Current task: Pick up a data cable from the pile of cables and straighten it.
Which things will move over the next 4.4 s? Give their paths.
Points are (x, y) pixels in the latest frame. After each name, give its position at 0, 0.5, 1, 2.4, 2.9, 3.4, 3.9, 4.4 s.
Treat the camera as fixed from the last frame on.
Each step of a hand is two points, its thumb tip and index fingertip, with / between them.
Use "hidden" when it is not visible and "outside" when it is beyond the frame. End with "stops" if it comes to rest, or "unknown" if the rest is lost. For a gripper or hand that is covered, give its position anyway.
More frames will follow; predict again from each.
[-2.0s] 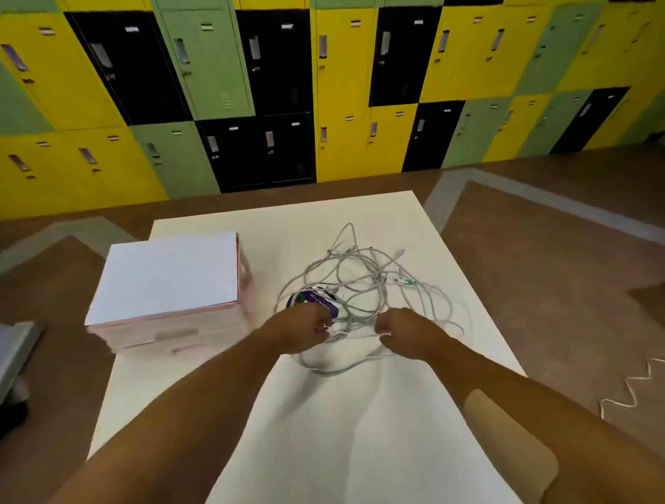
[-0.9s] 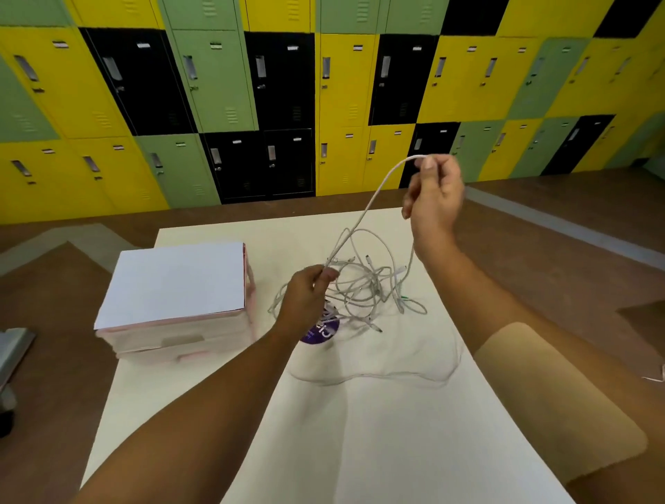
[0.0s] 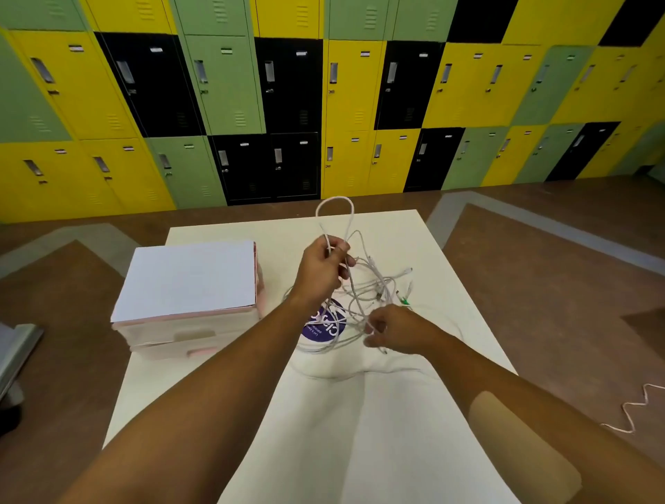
thick white data cable: (348, 208) (375, 257) (380, 231) (361, 286) (346, 350) (325, 376) (314, 385) (295, 379)
left hand: (342, 246)/(346, 251) (349, 269)/(342, 281) (384, 282)/(370, 262) (342, 267)/(342, 270) (335, 337)/(332, 350) (304, 378)/(311, 383) (297, 375)/(299, 378) (274, 380)/(284, 392)
right hand: (366, 342)/(371, 337) (432, 263)/(417, 256) (387, 197)/(373, 237) (378, 295)/(368, 282) (338, 318)/(340, 321) (333, 360)/(342, 379) (306, 376)/(309, 382) (300, 381)/(297, 386)

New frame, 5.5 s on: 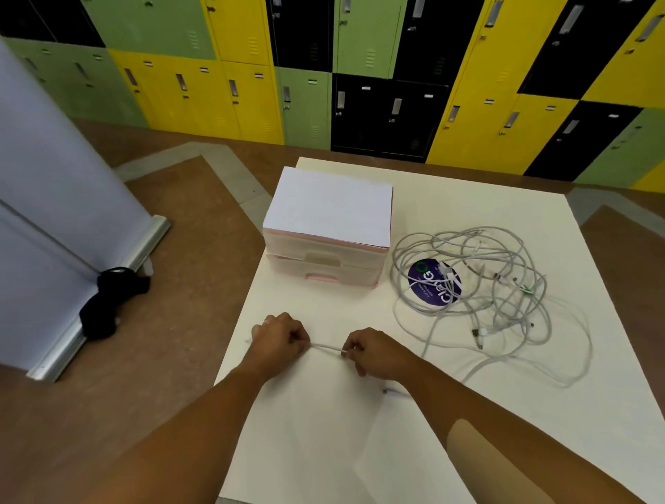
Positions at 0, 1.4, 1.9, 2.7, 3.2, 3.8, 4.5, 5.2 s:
thick white data cable: (424, 353) (423, 352) (472, 367) (478, 392) (429, 385) (430, 389) (441, 392) (474, 397)
left hand: (305, 342)/(308, 345) (332, 362)/(331, 364) (331, 361)/(329, 363) (387, 369)/(388, 369) (383, 365)/(382, 368) (424, 380)/(422, 382) (415, 380)/(413, 381) (468, 394)/(468, 383)
right hand: (346, 351)/(345, 358) (358, 373)/(374, 377) (392, 370)/(411, 379) (408, 373)/(410, 377) (439, 383)/(444, 388) (437, 385)/(446, 393) (481, 398)/(489, 404) (489, 399)/(500, 412)

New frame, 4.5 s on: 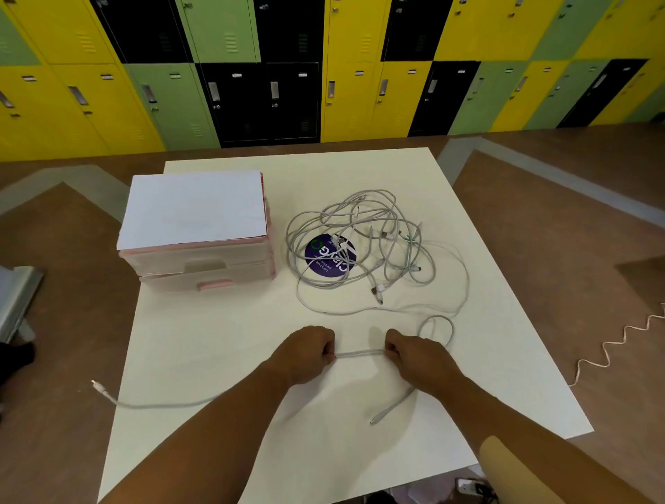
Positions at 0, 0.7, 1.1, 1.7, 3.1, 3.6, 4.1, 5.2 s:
thick white data cable: (353, 354) (382, 348) (387, 348) (389, 344) (388, 347) (360, 343) (371, 343) (369, 339)
left hand: (329, 353)/(327, 354) (376, 347)/(375, 338) (382, 347)/(381, 348) (378, 344)/(377, 347) (376, 343)/(376, 346) (429, 338)/(428, 332) (437, 330)/(437, 334) (464, 337)/(458, 325)
right hand: (387, 348)/(395, 350) (394, 346)/(405, 354) (401, 348)/(404, 354) (418, 342)/(428, 350) (466, 333)/(465, 338) (458, 336)/(456, 338) (476, 335)/(473, 338) (507, 330)/(501, 332)

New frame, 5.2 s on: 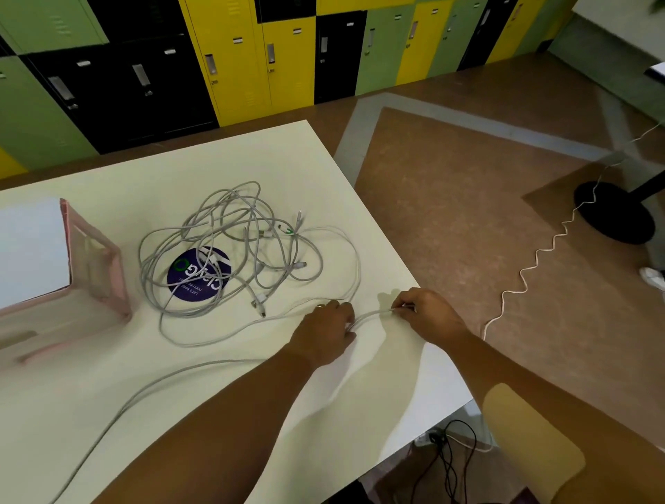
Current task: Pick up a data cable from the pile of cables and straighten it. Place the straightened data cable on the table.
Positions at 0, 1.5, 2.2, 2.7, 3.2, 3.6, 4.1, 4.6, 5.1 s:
thick white data cable: (255, 361) (266, 363) (249, 365) (233, 390) (230, 392) (229, 398) stops
thin white data cable: (338, 299) (338, 299) (338, 299) (338, 299) (338, 299) (338, 299) (281, 311) (323, 289) (256, 188)
left hand: (354, 330)/(349, 317) (351, 330)/(350, 328) (322, 336)/(328, 333) (186, 413)/(190, 413) (121, 456)/(124, 449) (119, 462)/(112, 452) (193, 367)/(201, 343) (193, 314)/(192, 321) (202, 317)/(206, 323)
right hand: (398, 309)/(393, 312) (445, 302)/(437, 304) (354, 334)/(346, 324) (364, 325)/(363, 331) (376, 325)/(367, 324) (390, 324)/(379, 317) (289, 332)/(278, 320) (261, 316)/(261, 310) (201, 195)/(214, 219)

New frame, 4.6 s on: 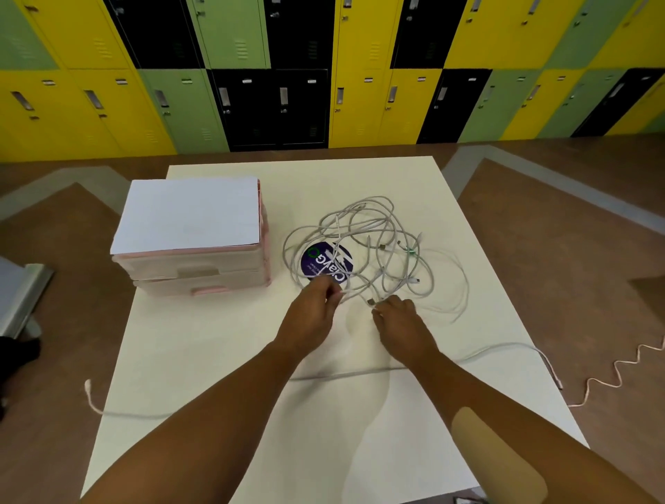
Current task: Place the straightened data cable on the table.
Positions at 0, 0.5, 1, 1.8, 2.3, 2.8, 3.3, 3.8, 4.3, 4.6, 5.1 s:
thin white data cable: (421, 309) (388, 204) (354, 180) (343, 220) (358, 243) (380, 245) (399, 330) (377, 326) (381, 328) (373, 341) (354, 356)
left hand: (338, 292)/(335, 297) (336, 298)/(336, 304) (320, 223)/(331, 225) (306, 236)/(320, 248) (305, 272)/(326, 255) (307, 280)/(304, 297) (253, 331)/(257, 343) (221, 347)/(216, 360) (200, 361)/(189, 371) (174, 366)/(183, 368) (163, 381)/(162, 391)
right hand: (378, 313)/(375, 309) (391, 198)/(386, 219) (381, 236)/(371, 252) (311, 275)/(307, 261) (323, 247)/(327, 260) (348, 251)/(343, 267) (287, 310)/(287, 285) (229, 350)/(231, 356) (243, 357)/(236, 362) (213, 372)/(222, 381) (173, 382)/(176, 388)

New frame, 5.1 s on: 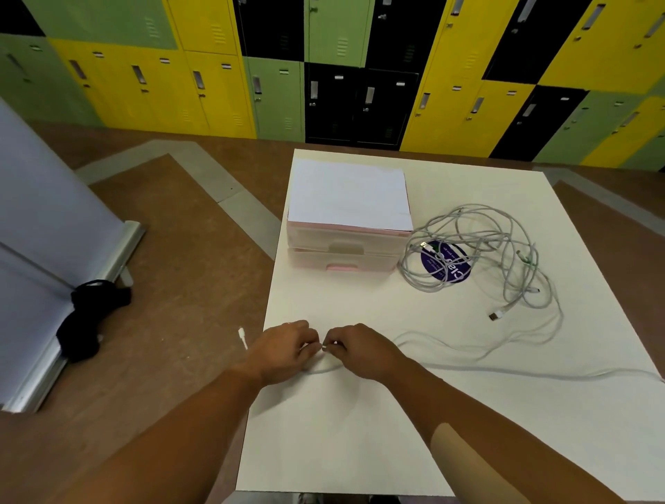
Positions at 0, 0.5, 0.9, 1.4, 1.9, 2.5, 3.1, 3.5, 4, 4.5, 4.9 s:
thin white data cable: (468, 353) (463, 356) (466, 362) (469, 361) (487, 371) (486, 372) (432, 364) (443, 365) (448, 364) (472, 365) (482, 369)
left hand: (318, 341)/(314, 350) (318, 352)/(325, 349) (322, 356)/(320, 361) (354, 357)/(352, 359) (352, 355)/(351, 358) (403, 356)/(400, 351) (403, 354)/(403, 358) (403, 354)/(404, 358) (404, 355)/(402, 357) (470, 362)/(466, 357) (468, 359)/(472, 360)
right hand: (329, 344)/(326, 350) (334, 348)/(326, 351) (362, 355)/(356, 356) (366, 358)/(366, 360) (404, 356)/(397, 360) (415, 360)/(415, 363) (441, 361)/(449, 365) (461, 367)/(471, 371) (481, 371)/(481, 373) (478, 366)/(481, 370) (498, 367)/(483, 367)

